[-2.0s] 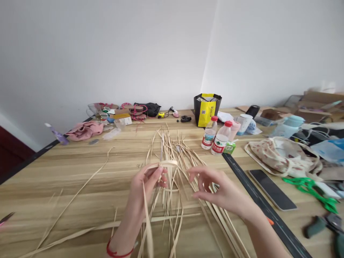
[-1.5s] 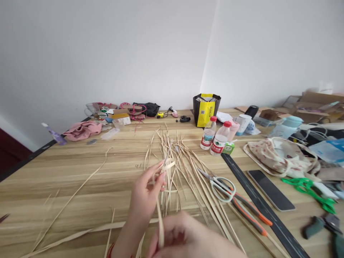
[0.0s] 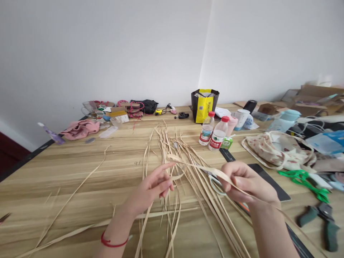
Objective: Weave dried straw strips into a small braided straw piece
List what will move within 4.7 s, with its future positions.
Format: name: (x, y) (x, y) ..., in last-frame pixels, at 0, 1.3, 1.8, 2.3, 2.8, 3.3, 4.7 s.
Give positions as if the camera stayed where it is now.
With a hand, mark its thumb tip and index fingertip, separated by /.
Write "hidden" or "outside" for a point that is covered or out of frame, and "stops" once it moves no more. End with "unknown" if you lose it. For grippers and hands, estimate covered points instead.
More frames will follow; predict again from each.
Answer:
straw strip woven around a wire stem: (176, 172) (175, 185) (175, 195) (172, 193) (165, 166) (169, 168) (170, 172)
left hand: (172, 181)/(174, 163) (169, 187)/(179, 178) (169, 199)/(182, 190) (168, 197)/(181, 187) (162, 172)/(166, 155) (167, 173)/(166, 154) (167, 177)/(167, 174)
right hand: (231, 179)/(223, 190) (220, 156)/(216, 141) (230, 145)/(233, 140) (216, 149)/(218, 145) (181, 176)/(177, 163) (177, 175)/(185, 160) (187, 163)/(193, 148)

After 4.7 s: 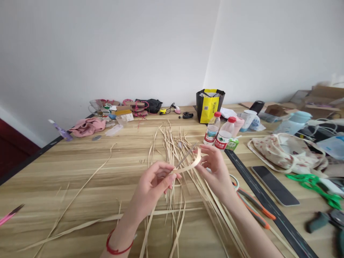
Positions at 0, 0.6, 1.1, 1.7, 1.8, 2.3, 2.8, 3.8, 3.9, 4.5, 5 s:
straw strip woven around a wire stem: (177, 171) (178, 172) (189, 186) (188, 188) (187, 187) (177, 167) (180, 175) (181, 175) (182, 175) (185, 173) (181, 168)
left hand: (175, 176)/(175, 172) (176, 173)/(176, 181) (186, 190)/(185, 193) (186, 188)/(188, 190) (187, 189)/(188, 189) (171, 175)/(175, 166) (174, 181)/(176, 172) (171, 177)/(173, 180) (172, 178)/(176, 182) (171, 181)/(188, 172) (173, 177)/(182, 165)
right hand: (195, 162)/(200, 148) (209, 157)/(204, 154) (213, 156)/(217, 157) (203, 160)/(210, 168) (202, 165)/(212, 174) (205, 166)/(210, 172) (202, 157)/(201, 149) (202, 159)/(199, 155) (200, 160)/(197, 151) (201, 159)/(195, 156) (205, 158)/(201, 164)

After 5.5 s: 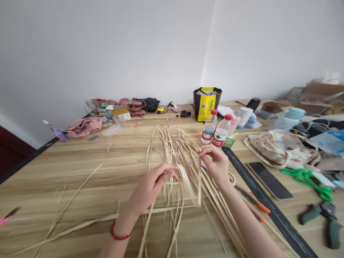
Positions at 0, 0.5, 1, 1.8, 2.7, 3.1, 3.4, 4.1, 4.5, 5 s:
straw strip woven around a wire stem: (181, 168) (183, 163) (185, 162) (186, 162) (186, 165) (179, 161) (172, 155) (176, 161) (179, 163) (174, 167)
left hand: (171, 175)/(178, 170) (170, 174)/(180, 163) (174, 177)/(182, 162) (174, 178)/(183, 163) (175, 174)/(183, 173) (171, 170)/(176, 167) (166, 167)/(171, 161) (169, 168)/(174, 159) (173, 174)/(179, 164) (175, 171)/(182, 164)
right hand: (201, 154)/(202, 158) (198, 153)/(199, 149) (198, 157)/(191, 154) (202, 154)/(195, 152) (197, 167)/(194, 167) (200, 153)/(198, 148) (200, 161)/(195, 169) (186, 163)/(180, 169) (195, 163)/(197, 160) (190, 165)/(186, 165)

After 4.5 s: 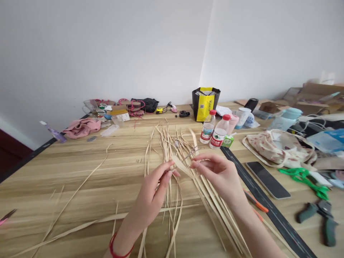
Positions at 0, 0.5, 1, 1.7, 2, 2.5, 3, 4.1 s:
straw strip woven around a wire stem: (177, 163) (173, 167) (170, 168) (162, 170) (164, 167) (173, 165) (172, 161) (160, 160)
left hand: (172, 175)/(178, 164) (174, 171)/(180, 164) (172, 169)/(176, 162) (164, 172)/(167, 173) (161, 172)/(165, 178) (169, 174)/(175, 171) (172, 170)/(174, 157) (164, 163)/(158, 156)
right hand: (194, 163)/(195, 160) (189, 165)/(184, 165) (189, 170)/(176, 168) (165, 197)/(160, 178) (162, 191)/(165, 173) (174, 171)/(175, 160) (178, 170)/(182, 156) (188, 190)/(185, 171)

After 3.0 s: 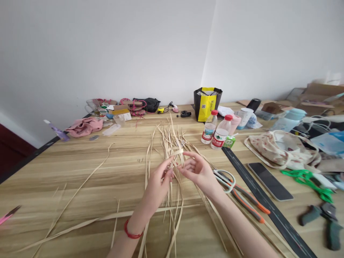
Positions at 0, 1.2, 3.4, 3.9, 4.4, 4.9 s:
straw strip woven around a wire stem: (174, 161) (162, 160) (174, 169) stops
black smartphone: (270, 181) (270, 181) hidden (260, 179) stops
left hand: (173, 170)/(176, 156) (165, 163)/(159, 156) (176, 171)/(173, 163) stops
right hand: (179, 170)/(183, 155) (189, 190)/(186, 171) unknown

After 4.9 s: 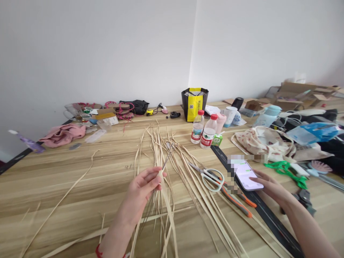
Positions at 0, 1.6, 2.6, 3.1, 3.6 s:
black smartphone: (247, 175) hidden (241, 171) (241, 177) (241, 177)

